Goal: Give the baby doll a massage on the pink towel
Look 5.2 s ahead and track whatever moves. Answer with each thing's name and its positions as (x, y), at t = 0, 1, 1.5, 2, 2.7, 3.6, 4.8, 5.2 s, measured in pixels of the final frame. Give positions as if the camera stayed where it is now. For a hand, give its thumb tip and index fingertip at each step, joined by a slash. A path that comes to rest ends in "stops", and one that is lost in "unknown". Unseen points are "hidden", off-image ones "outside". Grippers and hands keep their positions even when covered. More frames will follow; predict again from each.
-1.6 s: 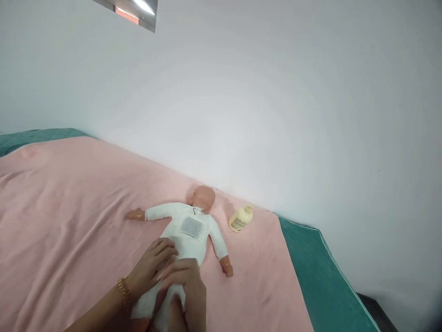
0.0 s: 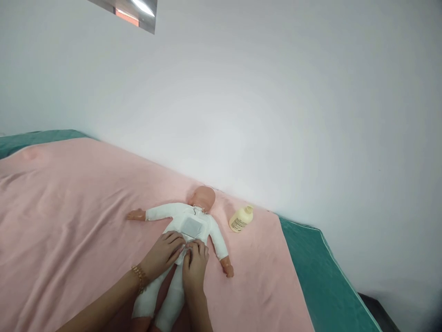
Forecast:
left hand: (182, 246)/(187, 246) (193, 220)/(195, 217) (191, 223)/(195, 215) (191, 223)/(194, 211) (179, 235)/(186, 227) (176, 250)/(183, 249) (181, 244)/(187, 237) (191, 220)/(193, 222)
right hand: (191, 252)/(185, 247) (202, 222)/(197, 220) (198, 223)/(197, 218) (197, 224)/(199, 215) (200, 247)/(197, 236) (192, 254)/(185, 250) (191, 245)/(189, 240) (201, 228)/(199, 221)

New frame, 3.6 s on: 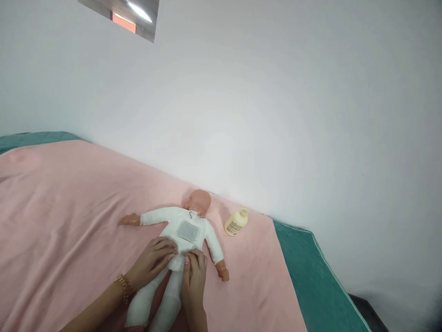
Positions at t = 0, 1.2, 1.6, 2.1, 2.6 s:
left hand: (171, 255)/(178, 254) (176, 249)/(182, 241) (186, 224)/(188, 226) (187, 225)/(190, 224) (187, 227)/(192, 222)
right hand: (188, 259)/(181, 254) (186, 249)/(184, 244) (197, 232)/(195, 225) (192, 229)/(190, 222) (191, 229)/(191, 221)

